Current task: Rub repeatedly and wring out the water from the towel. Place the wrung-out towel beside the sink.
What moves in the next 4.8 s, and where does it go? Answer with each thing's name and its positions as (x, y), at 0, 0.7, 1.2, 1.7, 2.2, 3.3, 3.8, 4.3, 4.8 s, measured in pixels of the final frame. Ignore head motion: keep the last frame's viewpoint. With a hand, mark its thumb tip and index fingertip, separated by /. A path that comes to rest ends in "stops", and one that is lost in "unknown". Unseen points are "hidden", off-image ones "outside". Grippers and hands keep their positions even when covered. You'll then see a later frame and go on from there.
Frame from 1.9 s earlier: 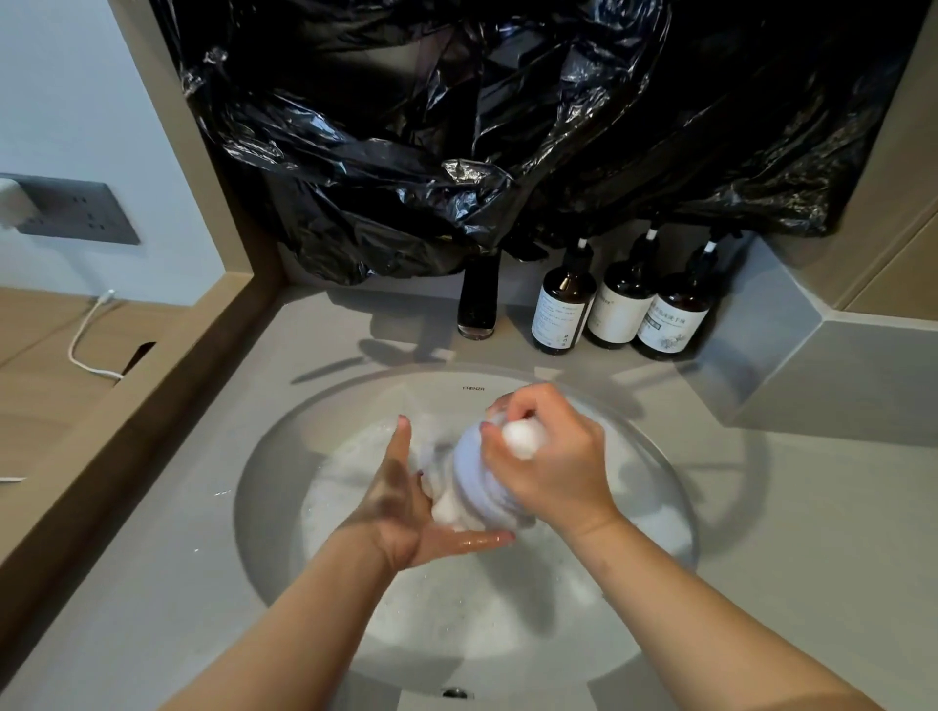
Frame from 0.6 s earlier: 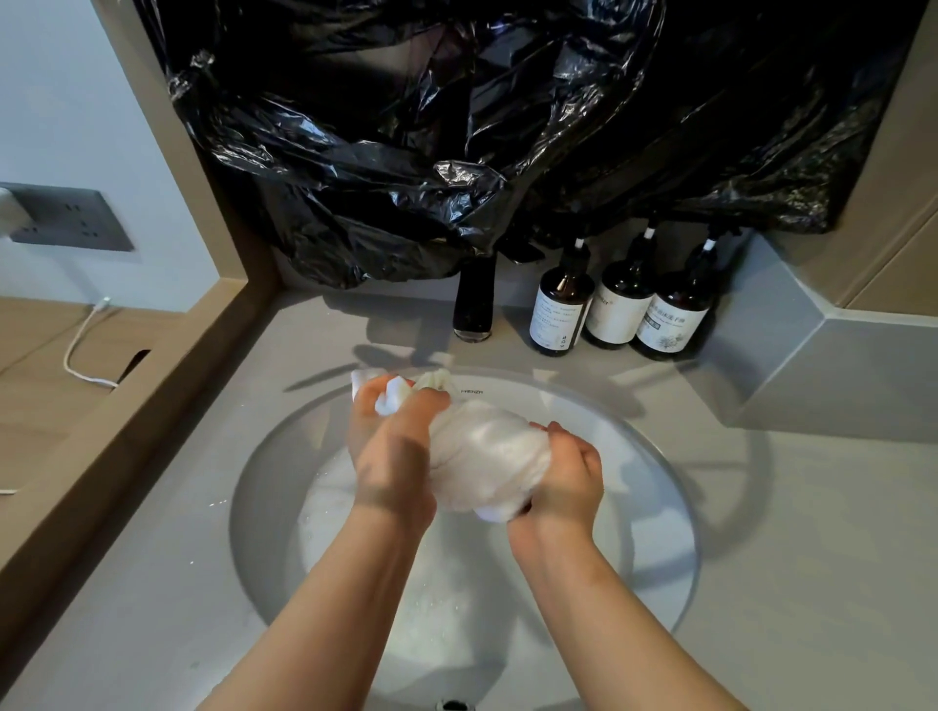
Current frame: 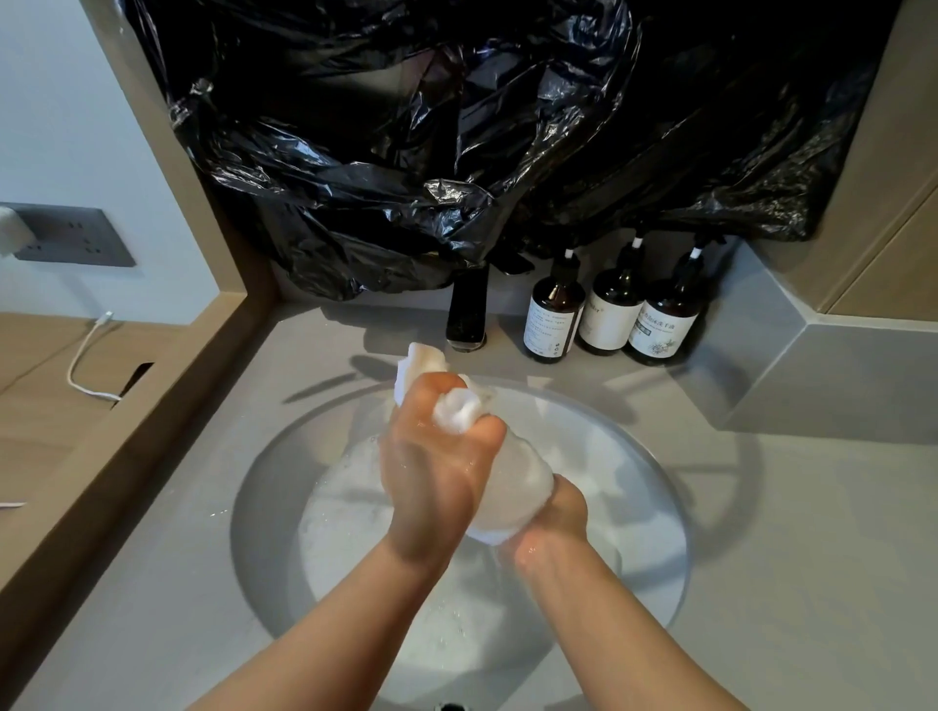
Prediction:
white towel: (503, 476) (512, 482) (469, 503) (436, 492) (469, 487) (707, 434) (716, 443) stops
left hand: (492, 416)/(476, 391) (526, 451)/(514, 409) (438, 440)/(414, 440) (384, 430)/(368, 437) (437, 426)/(434, 443) (705, 416)/(663, 377) (566, 447)/(560, 389) (428, 533)/(425, 474) (427, 503)/(435, 485)
right hand: (521, 479)/(504, 451) (495, 468)/(483, 459) (513, 472)/(486, 470) (520, 519)/(509, 518) (509, 456)/(540, 445) (720, 456)/(767, 417) (610, 456)/(616, 421) (461, 535)/(461, 479) (482, 499)/(459, 482)

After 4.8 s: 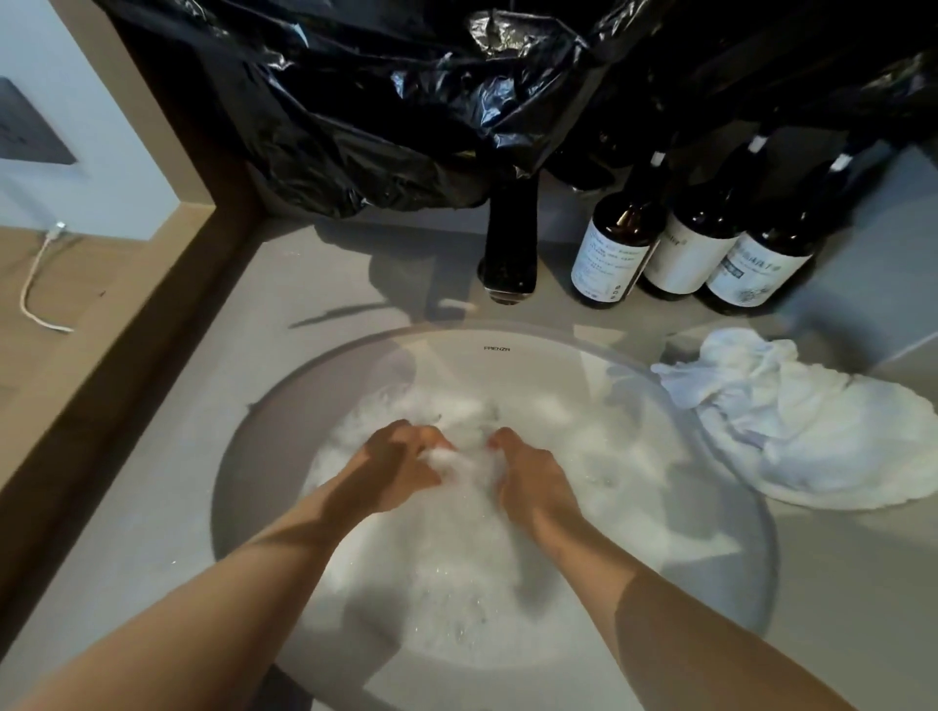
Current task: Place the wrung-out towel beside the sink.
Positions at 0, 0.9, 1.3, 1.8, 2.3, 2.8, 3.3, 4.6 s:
wet white cloth: (469, 466) (490, 493) (496, 500) (506, 517) (468, 538) (502, 516) (499, 511) (465, 486)
left hand: (444, 468)/(453, 446) (474, 488)/(471, 448) (480, 389)/(468, 415) (499, 435)/(468, 431) (439, 517)/(447, 473) (470, 418)/(456, 420) (455, 432)/(486, 433) (497, 443)/(482, 423)
right hand: (508, 465)/(481, 443) (514, 513)/(504, 466) (523, 437)/(545, 419) (556, 466)/(579, 450) (491, 551)/(478, 492) (534, 455)/(547, 464) (554, 445)/(564, 462) (469, 511)/(472, 479)

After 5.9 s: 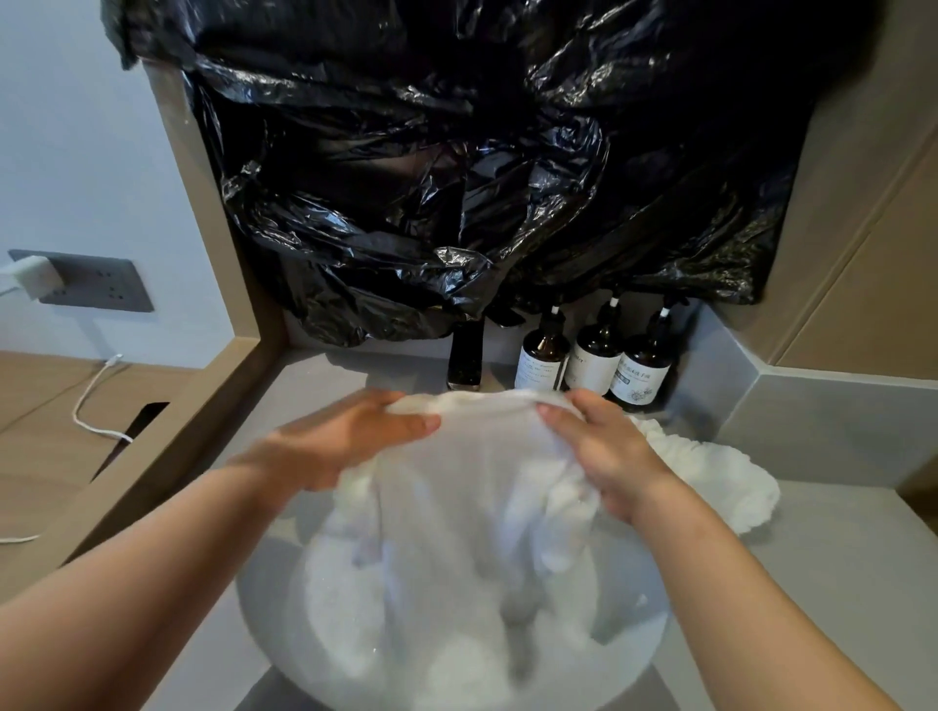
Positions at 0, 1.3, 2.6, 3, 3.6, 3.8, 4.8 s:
wet white cloth: (466, 506) (456, 636) (475, 408) (478, 464) (463, 530) (465, 556) (450, 580)
left hand: (440, 416)/(449, 430) (410, 665)/(390, 613) (441, 363)/(431, 362) (440, 423)/(433, 412) (417, 470)/(400, 501) (449, 536)/(428, 530) (438, 492)/(460, 505)
right hand: (535, 403)/(534, 419) (509, 671)/(518, 649) (551, 377)/(568, 368) (526, 445)/(521, 440) (510, 491)/(518, 479) (486, 534)/(496, 494) (447, 514)/(450, 535)

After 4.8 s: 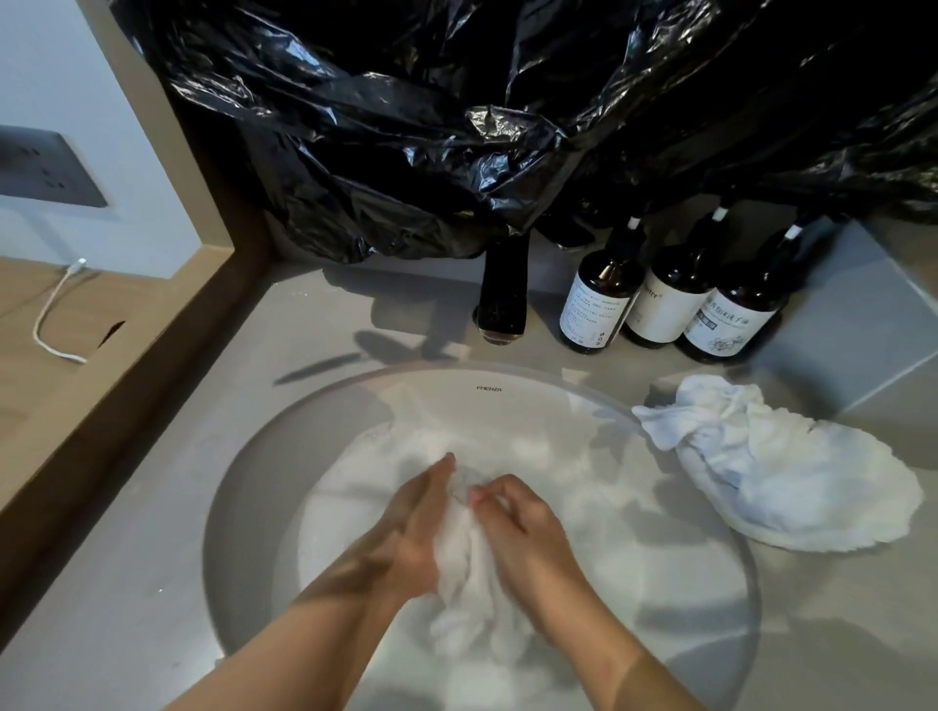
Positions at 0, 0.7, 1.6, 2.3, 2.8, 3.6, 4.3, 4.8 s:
wet white cloth: (469, 572) (475, 515) (477, 536) (451, 487) (475, 541) (488, 523) (484, 497) (467, 535)
left hand: (457, 460)/(484, 478) (445, 470)/(419, 483) (460, 488)/(469, 465) (433, 437)/(466, 461) (472, 457)/(464, 447) (469, 439)/(509, 457) (455, 412)/(496, 424) (462, 457)/(456, 482)
right hand: (467, 489)/(471, 516) (519, 488)/(544, 458) (500, 504)/(483, 466) (426, 453)/(457, 464) (497, 507)/(491, 468) (501, 431)/(498, 448) (520, 398)/(527, 427) (490, 509)/(487, 505)

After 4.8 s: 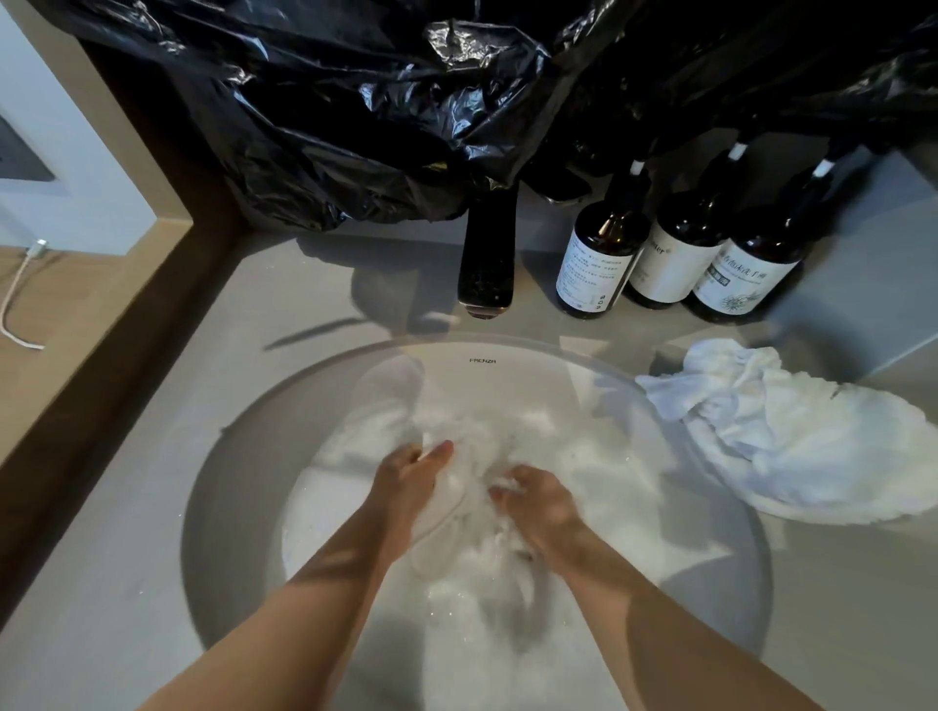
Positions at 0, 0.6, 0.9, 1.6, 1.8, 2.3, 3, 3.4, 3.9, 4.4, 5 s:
wet white cloth: (466, 513) (468, 517) (485, 473) (468, 495) (468, 500) (431, 437) (487, 515) (485, 526) (466, 533) (512, 508) (460, 504)
left hand: (457, 434)/(452, 460) (475, 451)/(469, 445) (428, 378)/(453, 400) (433, 406)/(441, 407) (456, 473)/(469, 479) (435, 400)/(468, 411) (452, 437)/(464, 443) (453, 438)/(478, 450) (458, 413)/(497, 439) (474, 432)/(509, 441) (444, 411)/(473, 442)
right hand: (489, 485)/(486, 480) (454, 412)/(466, 422) (533, 384)/(539, 406) (555, 432)/(549, 461) (454, 510)/(489, 523) (423, 415)/(436, 425) (520, 440)/(516, 456) (500, 448)/(501, 459) (456, 423)/(450, 456) (544, 380)/(547, 413) (456, 437)/(456, 442)

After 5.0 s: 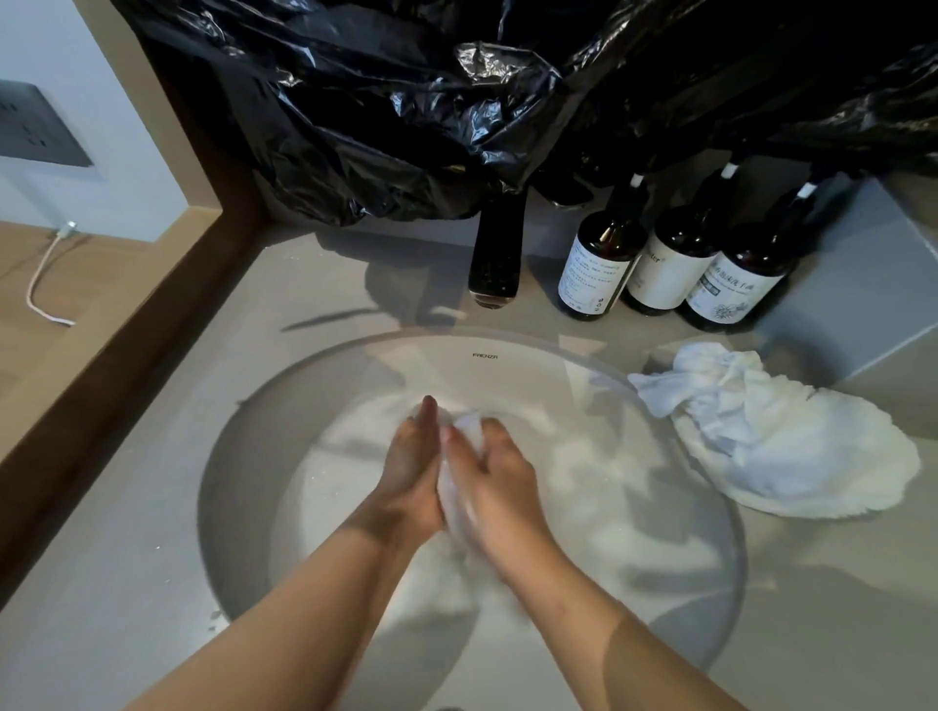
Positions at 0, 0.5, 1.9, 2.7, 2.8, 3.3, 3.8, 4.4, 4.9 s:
wet white cloth: (459, 484) (492, 507) (428, 481) (450, 472) (447, 468) (469, 468) (464, 513) (463, 502) (473, 506)
left hand: (448, 397)/(474, 428) (459, 412)/(500, 428) (433, 399)/(460, 431) (433, 387)/(460, 409) (435, 388)/(485, 416) (448, 406)/(450, 432) (453, 462)/(444, 479) (449, 441)/(450, 427) (464, 484)/(458, 489)
right hand: (459, 421)/(458, 427) (496, 386)/(481, 408) (453, 419)/(449, 436) (460, 408)/(458, 414) (477, 398)/(475, 408) (510, 402)/(518, 421) (484, 465)/(486, 478) (490, 417)/(488, 418) (480, 522)/(483, 529)

